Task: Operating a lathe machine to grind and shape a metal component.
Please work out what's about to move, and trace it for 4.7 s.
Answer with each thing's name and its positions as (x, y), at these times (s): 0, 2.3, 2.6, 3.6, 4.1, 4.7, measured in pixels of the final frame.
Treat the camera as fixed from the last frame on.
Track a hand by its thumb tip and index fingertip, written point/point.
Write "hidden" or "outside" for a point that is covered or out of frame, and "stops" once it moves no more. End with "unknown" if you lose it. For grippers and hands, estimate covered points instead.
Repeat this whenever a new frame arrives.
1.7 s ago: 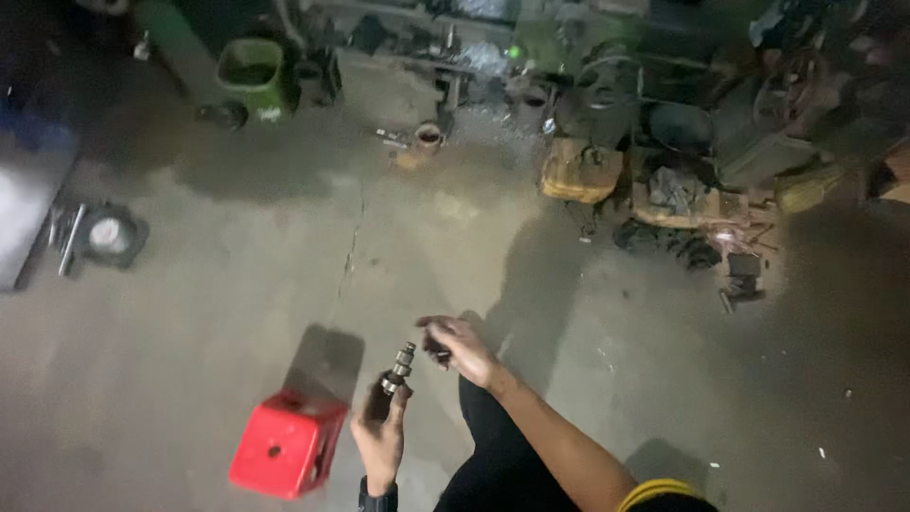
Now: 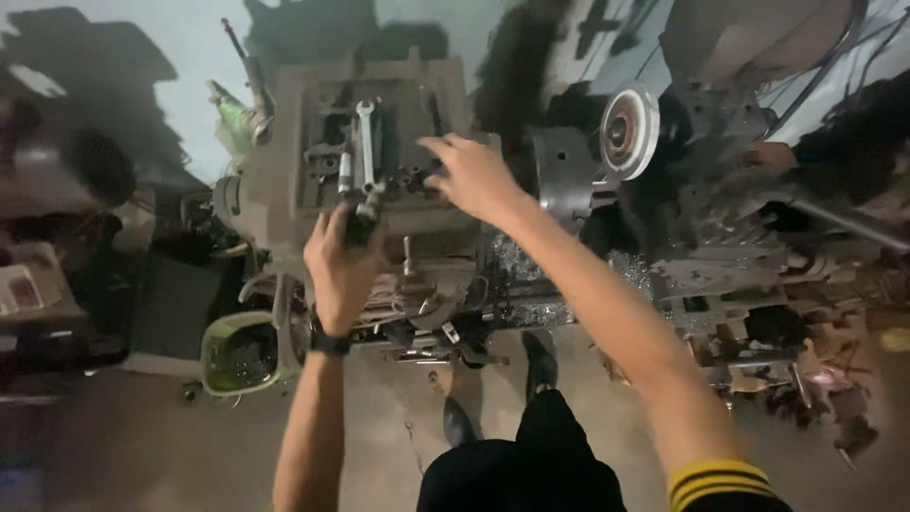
short steel camshaft: (364, 216) (412, 155) stops
long-handled chuck key: hidden (504, 246) (504, 246) (575, 316) (558, 129) (555, 120)
left hand: (378, 229)/(357, 206) (583, 352)/(585, 332) (521, 336)/(516, 331) (562, 319)/(551, 316) (564, 97)/(550, 110) (574, 132)/(534, 122)

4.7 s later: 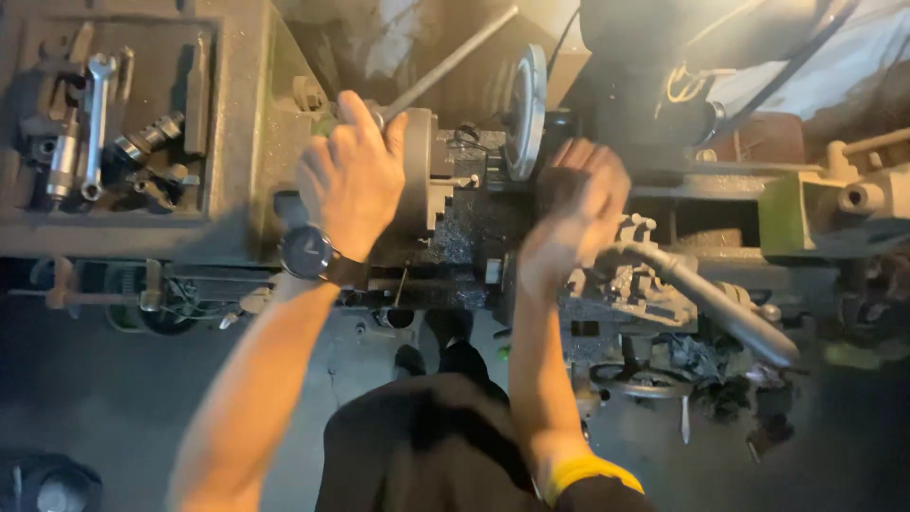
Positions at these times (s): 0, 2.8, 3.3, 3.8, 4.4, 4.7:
small metal rocker arm: (159, 186) (159, 186) (159, 186) (159, 186) (159, 186) (240, 233)
long-handled chuck key: (419, 88) hidden (440, 363) (390, 318) (330, 265) (330, 265)
right hand: (566, 204)/(558, 215) (527, 196)/(540, 177) (548, 303)/(540, 303) (469, 305)/(465, 307) (370, 283)/(366, 275) (350, 322)/(345, 314)

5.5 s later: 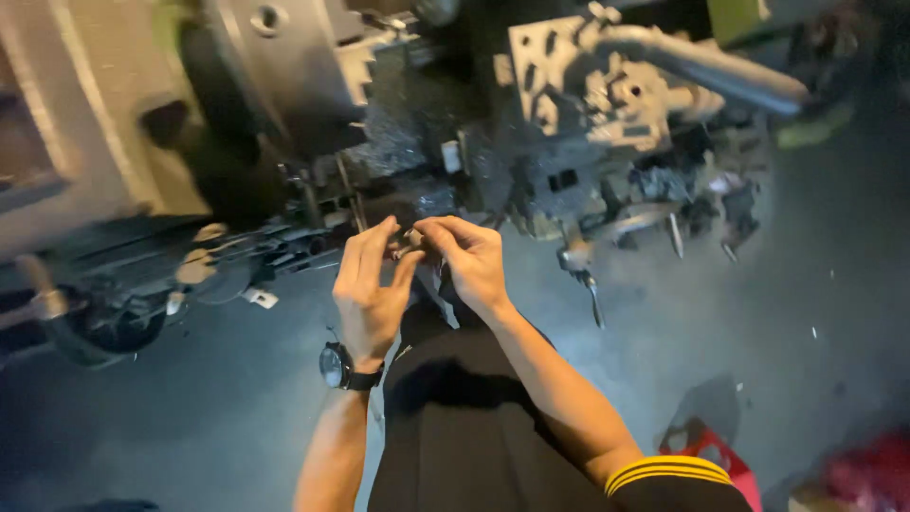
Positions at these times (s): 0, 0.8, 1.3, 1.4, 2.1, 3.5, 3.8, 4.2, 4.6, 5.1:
small metal rocker arm: (405, 242) (382, 36) (364, 34) (363, 36) hidden hidden hidden hidden (397, 44) hidden
left hand: (414, 257)/(396, 224) (397, 63)/(394, 47) (384, 57)/(380, 43) (383, 62)/(380, 51) (509, 229)/(489, 204) (604, 281)/(562, 276) (580, 283)/(544, 281) (376, 231)/(361, 230) (375, 242)/(383, 242) (439, 336)/(442, 325)
right hand: (433, 229)/(418, 229) (571, 236)/(559, 233) (598, 221)/(584, 219) (605, 217)/(592, 215) (708, 231)/(699, 229) (628, 243)/(619, 242) (639, 238)/(628, 237) (564, 285)/(556, 285) (526, 281)/(519, 279) (493, 287)/(480, 268)

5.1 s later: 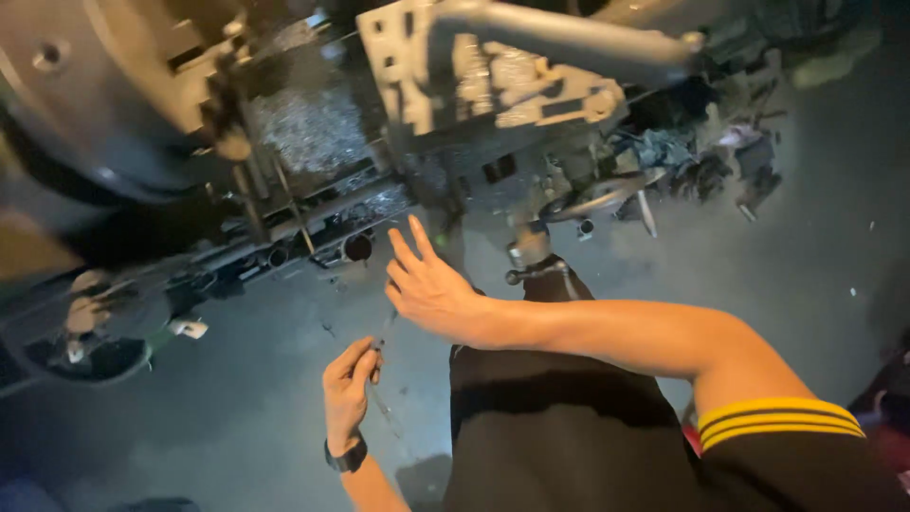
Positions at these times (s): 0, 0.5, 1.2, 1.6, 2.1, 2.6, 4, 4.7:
T-handle socket wrench: hidden (599, 243) outside outside outside (674, 124) hidden hidden
carriage handwheel: (609, 193) (609, 193) (609, 193) (609, 193) (609, 193) (609, 193) (591, 203) (587, 218)
left hand: (373, 353)/(380, 340) (642, 220)/(631, 196) outside/(667, 68) outside/(674, 62) outside/(683, 65) outside/(678, 43) (537, 303)/(544, 301) (571, 294)/(512, 291)
right hand: (416, 302)/(400, 283) (624, 235)/(612, 233) outside outside outside (675, 166)/(664, 153) (646, 202)/(625, 227) (609, 237)/(603, 250)

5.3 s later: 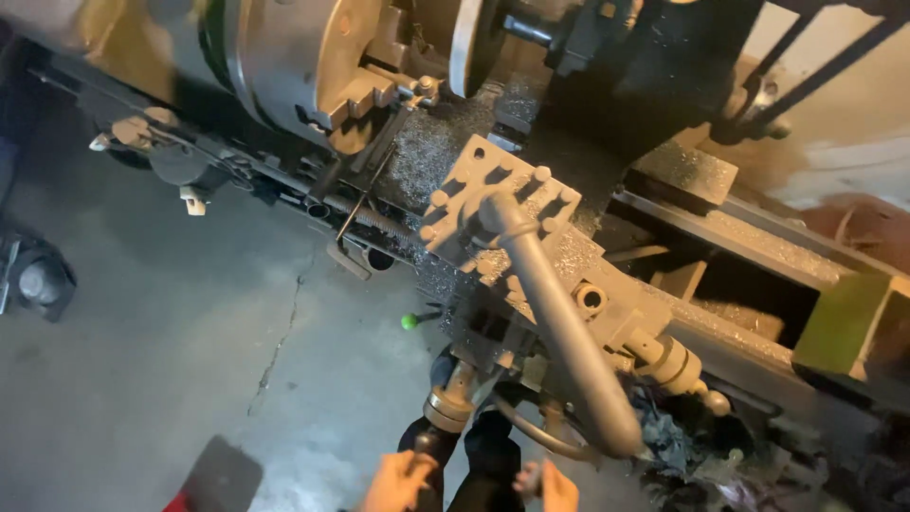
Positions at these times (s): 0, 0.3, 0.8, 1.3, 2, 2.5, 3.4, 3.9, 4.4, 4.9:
T-handle socket wrench: hidden hidden hidden hidden hidden hidden (787, 454) (644, 222) (637, 215) (759, 354)
cross-slide ball crank: (428, 442) (438, 434) (420, 427) (396, 429) (407, 434) (425, 438) stops
carriage handwheel: (540, 427) (533, 418) (555, 428) (523, 421) (519, 418) (539, 421) stops
lathe carriage with tool post: (500, 220) (492, 216) (461, 225) (417, 224) (421, 196) (492, 229) stops
left hand: (431, 461)/(431, 469) (422, 442)/(424, 438) (404, 437)/(401, 437) (413, 437)/(411, 448) (416, 446)/(396, 431) (641, 478)/(661, 461) (698, 476)/(667, 463) (687, 446)/(624, 455) (688, 440)/(633, 460) (685, 445)/(616, 458)
right hand: (549, 465)/(536, 465) (513, 443)/(499, 447) (490, 434)/(486, 433) (482, 416)/(486, 424) (468, 397)/(475, 395) (600, 447)/(614, 431) (798, 487)/(814, 467) (654, 243)/(656, 224) (648, 216)/(643, 220) (732, 383)/(728, 370)

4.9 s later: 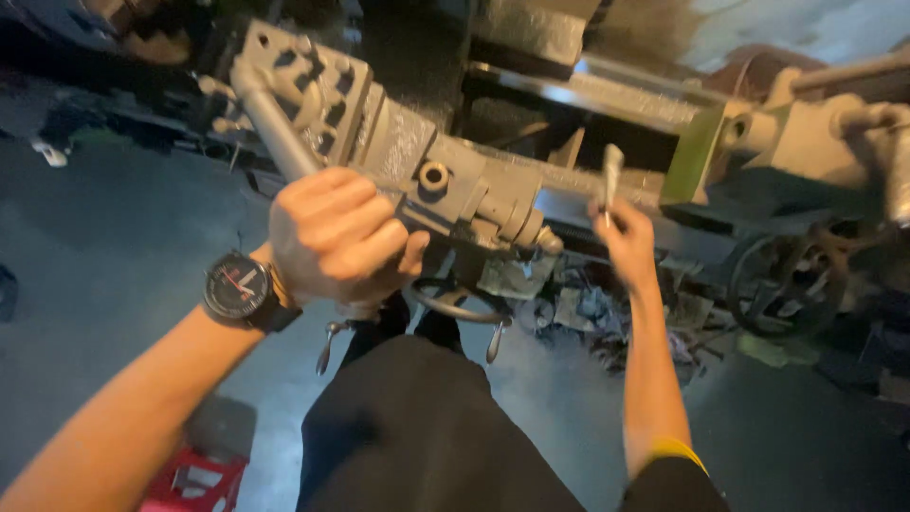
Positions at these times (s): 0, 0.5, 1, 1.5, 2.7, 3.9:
T-handle socket wrench: (610, 188) (487, 239) hidden hidden hidden hidden
left hand: (424, 227)/(363, 245) (421, 213)/(375, 239) (306, 293)/(270, 255) (72, 162)/(50, 166) outside outside
right hand: (590, 219)/(588, 209) (473, 266)/(470, 248) (373, 331)/(370, 318) (211, 340)/(206, 325) (106, 316)/(104, 303) (514, 346)/(515, 340)

